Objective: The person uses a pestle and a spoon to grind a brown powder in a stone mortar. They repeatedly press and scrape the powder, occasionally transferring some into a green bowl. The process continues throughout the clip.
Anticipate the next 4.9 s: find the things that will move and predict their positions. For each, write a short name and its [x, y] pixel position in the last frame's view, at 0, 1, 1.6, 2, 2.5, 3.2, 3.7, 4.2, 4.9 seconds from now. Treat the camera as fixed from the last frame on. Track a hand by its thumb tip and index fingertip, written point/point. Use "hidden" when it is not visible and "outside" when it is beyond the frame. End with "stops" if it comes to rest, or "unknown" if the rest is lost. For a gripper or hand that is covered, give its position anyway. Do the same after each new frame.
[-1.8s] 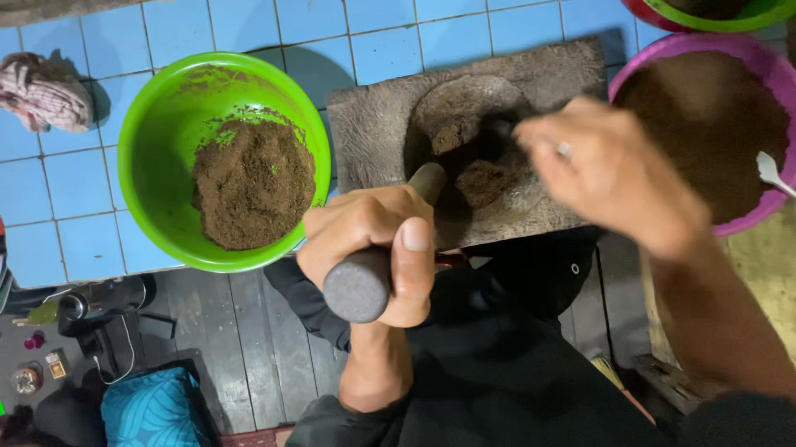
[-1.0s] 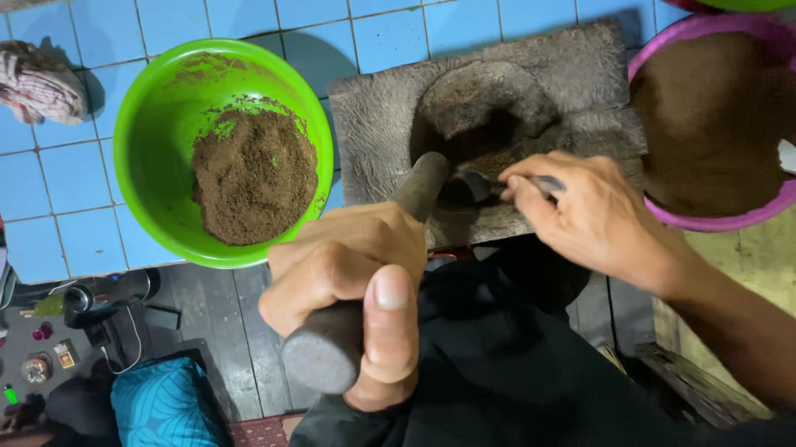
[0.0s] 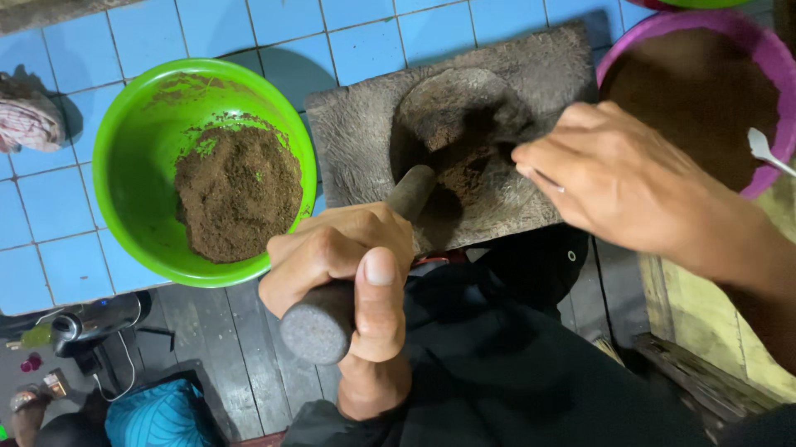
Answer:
dark grey pestle: [362, 258] [355, 262] [431, 220] [457, 164] [480, 160] [451, 159] [465, 157] [437, 200] [419, 188]
metal spoon: [520, 161] [497, 154] [538, 122] [555, 112] [564, 106] [560, 110] [560, 111] [560, 113] [555, 118]
left hand: [387, 244]/[363, 293] [377, 255]/[368, 298] [485, 202]/[449, 245] [501, 133]/[444, 197] [517, 128]/[487, 182] [496, 109]/[466, 177] [503, 102]/[481, 158] [480, 162]/[438, 211] [458, 154]/[423, 198]
right hand: [532, 180]/[520, 162] [511, 152]/[504, 154] [552, 126]/[544, 118] [573, 106]/[560, 107] [578, 99]/[563, 100] [575, 103]/[559, 107] [573, 103]/[558, 104] [591, 104]/[568, 108] [587, 105]/[566, 111]

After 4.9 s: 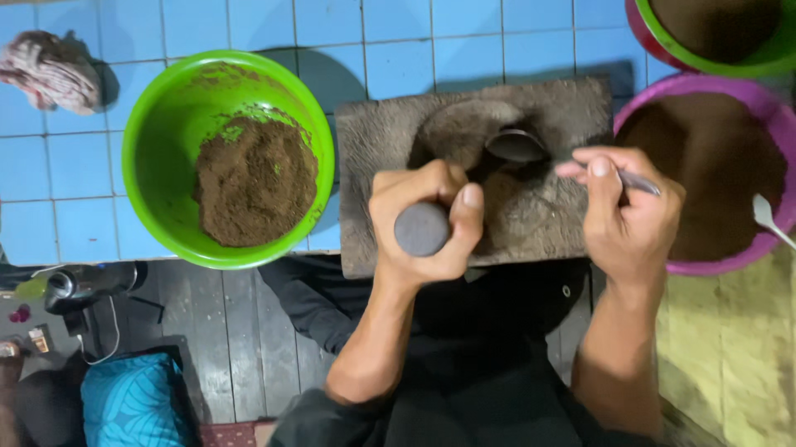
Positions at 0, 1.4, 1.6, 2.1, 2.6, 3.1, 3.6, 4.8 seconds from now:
dark grey pestle: [434, 212] [416, 282] [457, 232] [479, 218] [432, 242] [440, 230] [457, 235] [485, 239]
metal spoon: [568, 163] [525, 176] [536, 175] [548, 152] [509, 181] [554, 212] [546, 167] [567, 151]
left hand: [474, 187]/[436, 221] [459, 287]/[413, 314] [501, 210]/[458, 243] [527, 192]/[481, 232] [472, 241]/[424, 270] [479, 209]/[444, 243] [497, 222]/[454, 256] [552, 204]/[496, 238]
right hand: [600, 156]/[579, 157] [529, 186]/[526, 176] [569, 177]/[539, 167] [556, 167]/[543, 150] [511, 199]/[502, 169] [560, 222]/[547, 208] [550, 172]/[543, 158] [588, 152]/[570, 145]

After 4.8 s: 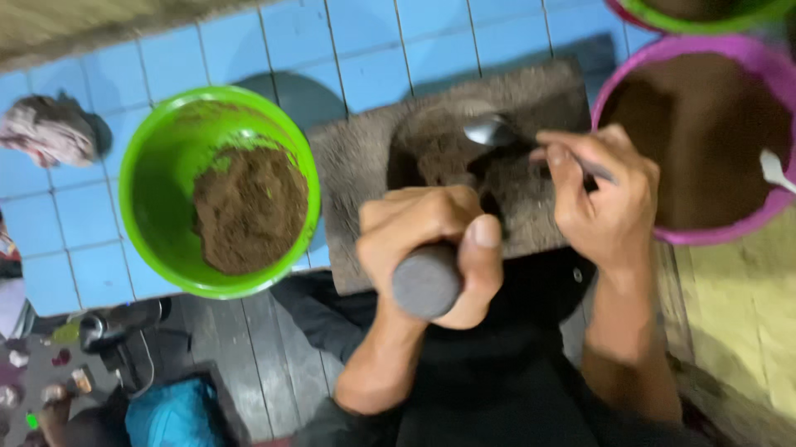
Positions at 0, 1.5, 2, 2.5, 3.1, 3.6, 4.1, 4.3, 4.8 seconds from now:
dark grey pestle: [438, 257] [398, 232] [346, 324] [301, 353] [313, 352] [424, 231] [462, 186] [459, 226] [475, 186]
metal spoon: [537, 145] [539, 146] [500, 165] [453, 164] [528, 154] [536, 160] [536, 165] [532, 163] [541, 163]
left hand: [493, 217]/[454, 252] [428, 212]/[395, 257] [375, 327]/[355, 346] [324, 357]/[317, 378] [345, 376]/[337, 389] [472, 188]/[438, 242] [510, 150]/[483, 192] [520, 186]/[485, 238] [534, 159]/[503, 197]
right hand: [558, 144]/[541, 139] [558, 144]/[541, 137] [507, 177]/[506, 174] [429, 158]/[451, 205] [536, 125]/[523, 160] [561, 145]/[537, 141] [551, 151]/[538, 143] [557, 150]/[539, 141] [560, 153]/[542, 140]

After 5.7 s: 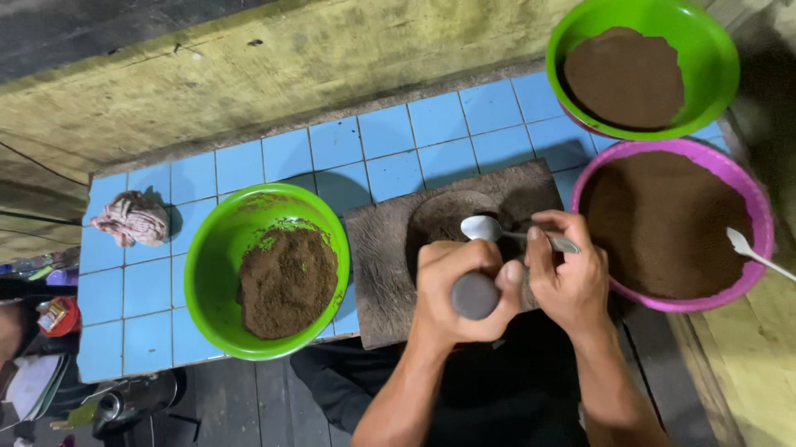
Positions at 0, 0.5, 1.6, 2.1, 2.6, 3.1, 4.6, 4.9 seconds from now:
dark grey pestle: [470, 284] [418, 262] [376, 326] [376, 323] [399, 274] [428, 268] [381, 331] [395, 308]
metal spoon: [519, 236] [520, 236] [487, 241] [481, 252] [491, 234] [510, 242] [477, 238] [496, 240]
left hand: [514, 263]/[489, 294] [437, 235]/[434, 256] [401, 322]/[385, 344] [402, 317]/[389, 344] [419, 257]/[406, 285] [457, 242]/[435, 270] [409, 317]/[388, 341] [422, 294]/[404, 319]
right hand: [534, 229]/[530, 219] [556, 232]/[541, 233] [506, 249]/[502, 250] [490, 240]/[488, 249] [499, 244]/[492, 233] [521, 230]/[519, 240] [478, 227]/[482, 241] [502, 246]/[492, 236]

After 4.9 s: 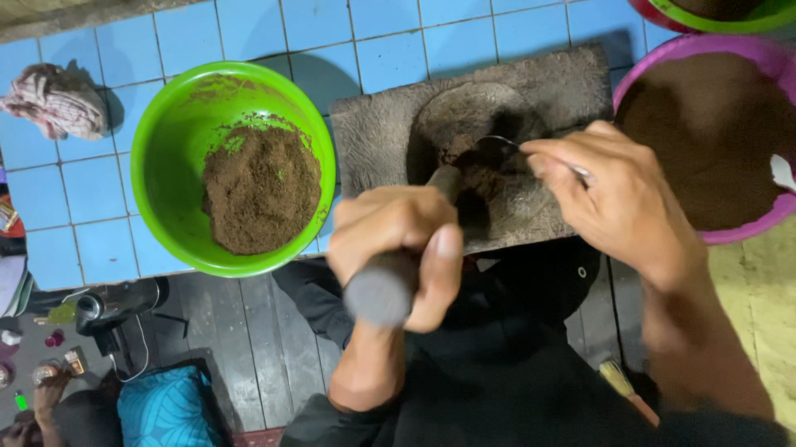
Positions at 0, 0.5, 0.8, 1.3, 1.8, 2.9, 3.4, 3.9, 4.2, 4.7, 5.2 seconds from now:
dark grey pestle: [408, 245] [450, 198] [467, 197] [462, 157] [475, 179] [350, 315] [329, 311] [347, 303] [363, 299] stops
metal spoon: [530, 154] [556, 144] [561, 144] [562, 145] [558, 141] [509, 167] [501, 148] [493, 179] [487, 160] [479, 165] [506, 196]
left hand: [454, 229]/[418, 258] [490, 164]/[450, 202] [519, 163]/[468, 206] [503, 120]/[465, 160] [526, 144]/[490, 185] [395, 294]/[364, 324] [366, 303]/[341, 322] [386, 298]/[356, 316] [402, 292]/[368, 313] [388, 294]/[362, 316] [396, 294]/[377, 314]
right hand: [537, 163]/[524, 149] [579, 134]/[556, 150] [589, 133]/[563, 137] [584, 136]/[559, 140] [587, 133]/[562, 133] [507, 161]/[553, 205] [494, 128]/[499, 161] [482, 197]/[474, 170] [484, 173]/[490, 162] [481, 150]/[495, 189] [498, 205]/[490, 193]

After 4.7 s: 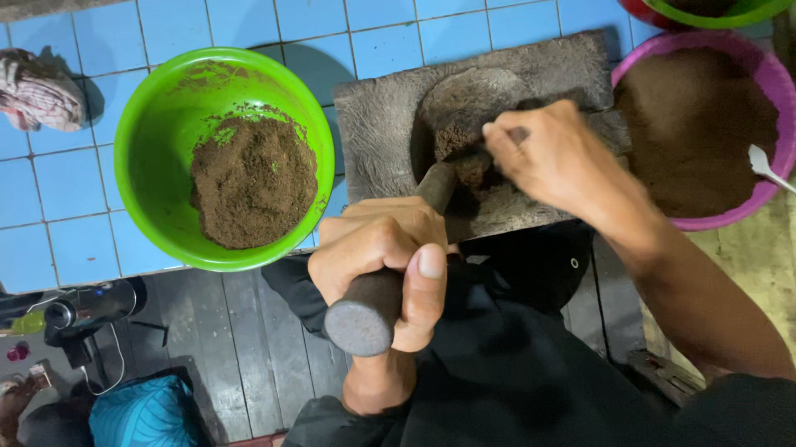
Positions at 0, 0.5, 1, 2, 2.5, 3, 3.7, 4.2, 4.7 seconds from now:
dark grey pestle: [396, 256] [400, 253] [398, 248] [490, 171] [522, 130] [529, 145] [502, 158] [459, 170] [496, 183]
metal spoon: [485, 145] [514, 175] [514, 148] [557, 116] [579, 96] [575, 103] [577, 104] [570, 110] [546, 127]
left hand: [438, 244]/[398, 278] [446, 244]/[413, 276] [439, 238]/[399, 273] [535, 136]/[492, 177] [567, 88]/[519, 136] [598, 95]/[525, 155] [554, 114]/[496, 167] [511, 129]/[456, 178] [539, 154]/[499, 187]
right hand: [488, 131]/[501, 170] [507, 184]/[497, 173] [511, 158]/[495, 143] [550, 118]/[543, 108] [576, 96]/[566, 90] [575, 93]/[564, 90] [578, 101]/[564, 99] [572, 105]/[560, 101] [543, 133]/[536, 123]

